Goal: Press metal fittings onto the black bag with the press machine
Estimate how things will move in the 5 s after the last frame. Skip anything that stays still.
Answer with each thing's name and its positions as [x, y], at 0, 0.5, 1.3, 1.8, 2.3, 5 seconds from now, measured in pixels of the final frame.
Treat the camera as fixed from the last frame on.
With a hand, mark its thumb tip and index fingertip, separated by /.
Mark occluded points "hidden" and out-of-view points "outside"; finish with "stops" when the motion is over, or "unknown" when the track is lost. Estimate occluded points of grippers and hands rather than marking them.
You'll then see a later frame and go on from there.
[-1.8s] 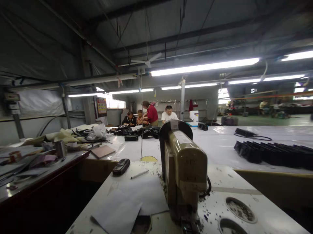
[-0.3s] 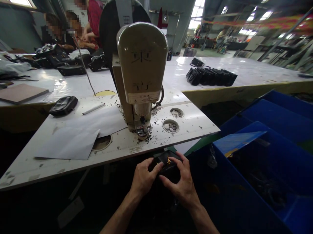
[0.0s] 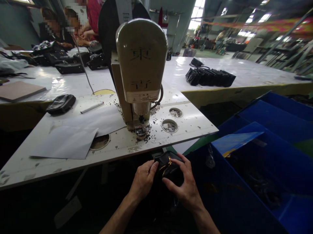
black bag with gold fittings and plastic-wrapped handle: [165, 180] [167, 177] [167, 186] [161, 195] [158, 198] [131, 147]
left hand: [158, 163]/[162, 166] [159, 165]/[158, 154] [159, 162]/[160, 152] [152, 170]/[147, 164] [156, 173]/[151, 169] unknown
right hand: [165, 178]/[171, 161] [164, 178]/[170, 166] [186, 172]/[166, 159] [167, 166]/[163, 175] [161, 171]/[157, 175] [140, 130]/[142, 140]

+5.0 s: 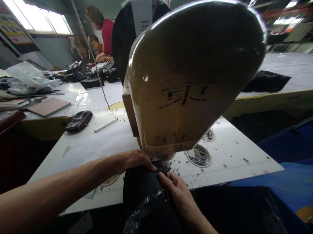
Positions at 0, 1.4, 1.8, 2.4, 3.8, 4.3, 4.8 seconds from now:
black bag with gold fittings and plastic-wrapped handle: [147, 200] [148, 196] [148, 196] [149, 199] outside outside outside
right hand: [160, 173]/[162, 182] [161, 172]/[162, 179] [161, 171]/[165, 180] [159, 173]/[164, 180] outside outside/[188, 223] outside

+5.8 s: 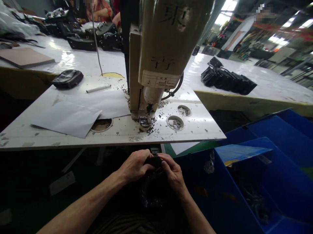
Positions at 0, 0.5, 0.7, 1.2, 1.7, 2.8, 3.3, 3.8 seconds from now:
black bag with gold fittings and plastic-wrapped handle: [154, 181] [155, 182] [156, 182] [157, 183] [155, 181] [156, 178] [157, 178] [132, 151]
left hand: [153, 167]/[153, 161] [153, 169]/[154, 162] [153, 169]/[154, 163] [155, 169]/[157, 162] [154, 167]/[153, 160] [156, 165]/[159, 154] [158, 155]/[152, 155] [138, 133]/[131, 133]
right hand: [162, 162]/[157, 158] [164, 160]/[161, 160] [163, 161]/[162, 159] [167, 161]/[163, 161] [160, 168]/[160, 154] [162, 160]/[161, 153] [163, 152]/[156, 151] [142, 135]/[137, 132]

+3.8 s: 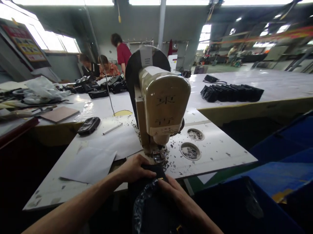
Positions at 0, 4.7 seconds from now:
black bag with gold fittings and plastic-wrapped handle: [153, 201] [153, 177]
right hand: [160, 179]/[154, 174] [158, 159]/[152, 166]

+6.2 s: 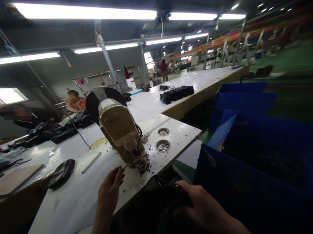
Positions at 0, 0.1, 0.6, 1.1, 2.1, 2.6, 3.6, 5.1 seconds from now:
black bag with gold fittings and plastic-wrapped handle: [154, 209] [160, 212] [187, 207] [195, 206] [200, 214] [202, 210] hidden hidden
left hand: [125, 170]/[126, 168] [141, 180]/[140, 175] [174, 184]/[166, 173] [176, 176]/[171, 174] [181, 175]/[181, 178] [184, 174]/[182, 177] outside unknown
right hand: [178, 216]/[173, 195] [181, 215]/[177, 192] [194, 214]/[191, 190] [207, 186]/[194, 178] [210, 187]/[200, 184] unknown

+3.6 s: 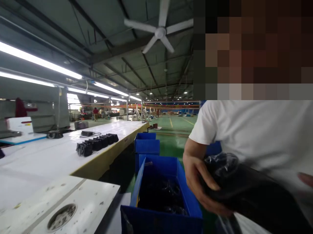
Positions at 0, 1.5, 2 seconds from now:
left hand: [187, 188]/[181, 187] outside outside
right hand: [172, 209]/[162, 204] outside outside

